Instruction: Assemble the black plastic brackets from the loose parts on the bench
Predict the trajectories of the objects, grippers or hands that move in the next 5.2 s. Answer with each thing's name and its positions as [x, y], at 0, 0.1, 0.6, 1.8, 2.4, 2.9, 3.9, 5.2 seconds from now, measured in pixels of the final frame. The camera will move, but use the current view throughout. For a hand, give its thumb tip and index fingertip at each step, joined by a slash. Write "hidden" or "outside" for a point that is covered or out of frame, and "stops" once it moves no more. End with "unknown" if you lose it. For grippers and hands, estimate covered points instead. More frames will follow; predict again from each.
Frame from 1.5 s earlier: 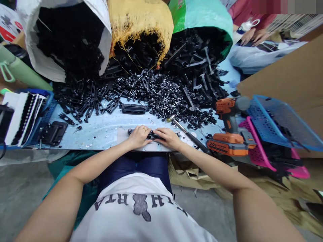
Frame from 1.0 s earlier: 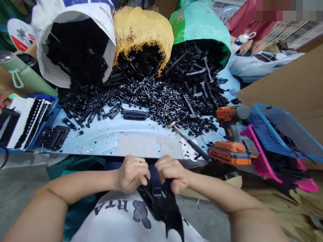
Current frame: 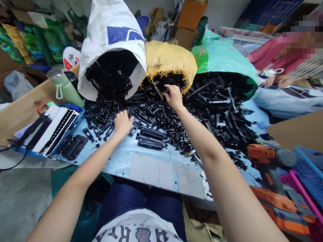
black plastic bracket base: hidden [169, 96] [182, 146] [168, 172] [169, 173] [160, 167] [155, 166] [156, 167]
short black plastic link: hidden hidden [124, 125] [158, 166] [164, 167] hidden hidden hidden
long black plastic bracket arm: hidden hidden hidden hidden hidden hidden [188, 188] [177, 181]
left hand: [134, 118]/[127, 113] [124, 112]/[118, 110] [125, 128]/[124, 125] [161, 168]/[162, 157] [163, 170]/[167, 160] [159, 168]/[164, 163] [155, 170]/[158, 163] [177, 178]/[175, 164]
right hand: [164, 94]/[165, 87] [172, 101]/[173, 95] [194, 156]/[193, 149] [173, 166]/[164, 153] [168, 176]/[166, 158] [212, 136]/[216, 125] [191, 185]/[180, 179] [176, 183]/[180, 179]

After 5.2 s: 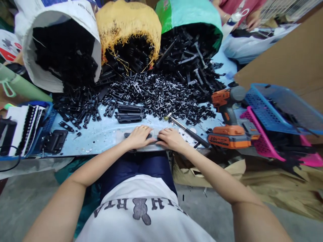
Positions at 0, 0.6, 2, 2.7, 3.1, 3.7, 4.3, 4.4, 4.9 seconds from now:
black plastic bracket base: [137, 135] [140, 136] [142, 135] [147, 153] [134, 120] [130, 123] stops
long black plastic bracket arm: [155, 140] [156, 140] [154, 138] [154, 154] hidden hidden hidden hidden hidden
black plastic bracket base: hidden hidden hidden hidden [136, 62] [156, 96] [167, 133] [167, 135] [153, 141]
short black plastic link: hidden hidden hidden hidden hidden [94, 104] [135, 135] [136, 140] [134, 135]
black plastic bracket base: hidden hidden hidden hidden hidden [140, 90] [147, 110] stops
left hand: [155, 138]/[153, 128] [138, 124]/[140, 121] [142, 143]/[142, 131] [139, 163]/[145, 140] [138, 126]/[137, 119] [99, 104]/[93, 101] [135, 138]/[135, 134] [137, 142]/[138, 133] [133, 139]/[134, 134]
right hand: [156, 142]/[159, 138] [160, 127]/[155, 124] [153, 141]/[157, 133] [141, 126]/[133, 119] [138, 68]/[141, 64] [163, 98]/[164, 95] [178, 147]/[172, 145] [171, 147]/[170, 140] [155, 145]/[146, 140]

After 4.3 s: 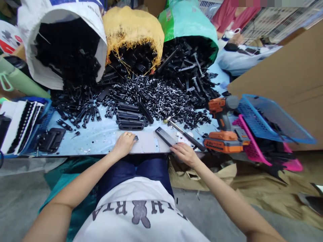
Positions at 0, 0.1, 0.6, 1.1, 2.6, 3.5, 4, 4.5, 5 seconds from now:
black plastic bracket base: [166, 137] [166, 139] [153, 145] hidden [155, 141] [145, 134] [146, 146] [141, 140] [140, 141]
long black plastic bracket arm: hidden hidden hidden hidden hidden hidden hidden [192, 84] [165, 120]
left hand: [135, 141]/[135, 137] [137, 144]/[138, 135] [133, 142]/[134, 137] [138, 140]/[139, 133] [146, 142]/[143, 130] [138, 136]/[141, 129] [139, 146]/[147, 138] [142, 142]/[146, 135] [157, 133]/[160, 129]
right hand: [177, 151]/[171, 149] [170, 150]/[169, 144] [155, 148]/[146, 143] [154, 134]/[161, 126] [147, 143]/[148, 131] [143, 140]/[143, 127] [162, 107]/[162, 104] [190, 87]/[195, 80] [162, 128]/[163, 117]

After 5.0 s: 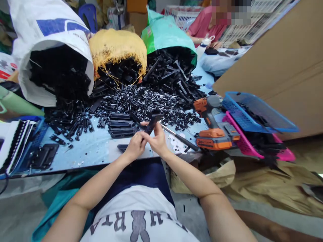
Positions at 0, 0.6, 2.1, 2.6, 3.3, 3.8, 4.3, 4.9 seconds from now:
black plastic bracket base: [126, 147] [128, 147] [129, 147] [135, 145] [135, 145] [135, 145] [135, 145] [131, 148]
long black plastic bracket arm: [151, 125] [145, 152] [147, 149] stops
left hand: [145, 138]/[148, 134] [145, 159]/[140, 145] [147, 155]/[142, 143] [153, 113]/[155, 113] [120, 137]/[121, 137] [120, 139]/[121, 144] [123, 141]/[122, 139] [128, 153]/[124, 156]
right hand: [145, 133]/[147, 123] [147, 156]/[150, 152] [149, 151]/[153, 147] [161, 123]/[161, 119] [149, 144]/[148, 142] [148, 142]/[147, 144] [147, 145]/[143, 141] [129, 153]/[124, 144]

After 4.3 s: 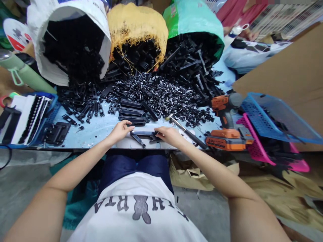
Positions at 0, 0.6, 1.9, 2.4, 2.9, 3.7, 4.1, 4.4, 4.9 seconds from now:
black plastic bracket base: [143, 134] [140, 137] [153, 181] [135, 134] [130, 127] [126, 124] stops
long black plastic bracket arm: [158, 141] [158, 141] [169, 184] hidden hidden hidden hidden hidden hidden
black plastic bracket base: [149, 111] [149, 111] [149, 111] [147, 109] [187, 104] stops
black plastic bracket base: hidden hidden hidden hidden hidden hidden [103, 92] [122, 104] [140, 125]
left hand: [135, 128]/[133, 126] [138, 140]/[133, 143] [145, 166]/[146, 167] [143, 143]/[139, 127] [144, 129]/[137, 115] [104, 96]/[101, 94] [105, 100]/[100, 96] [108, 95]/[108, 92] [97, 96]/[91, 97]
right hand: [157, 135]/[154, 132] [140, 140]/[135, 131] [174, 179]/[168, 172] [148, 114]/[149, 107] [131, 109]/[131, 103] [137, 101]/[135, 99] [130, 101]/[128, 94] [123, 111]/[121, 98] [136, 129]/[135, 122]

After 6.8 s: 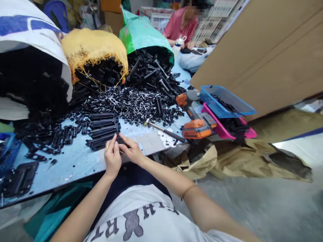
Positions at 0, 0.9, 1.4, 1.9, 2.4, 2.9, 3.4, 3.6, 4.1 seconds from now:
black plastic bracket base: [120, 140] [122, 155] [116, 151] [117, 153] [116, 156] [120, 154] [128, 148] stops
long black plastic bracket arm: hidden [163, 86] [147, 121] [142, 154] [137, 153] [141, 152] [149, 148] stops
left hand: [116, 146]/[116, 137] [121, 157]/[128, 150] [123, 152]/[123, 145] [125, 151]/[127, 147] [132, 159]/[128, 148] [137, 158]/[133, 148] [127, 124]/[127, 125] [114, 136]/[113, 142] [111, 149]/[111, 155]
right hand: [120, 148]/[117, 137] [164, 95]/[164, 90] [149, 121]/[145, 120] [144, 156]/[143, 151] [139, 154]/[142, 149] [142, 154]/[145, 149] [143, 124]/[144, 121] [144, 122]/[143, 121] [145, 121]/[150, 123]

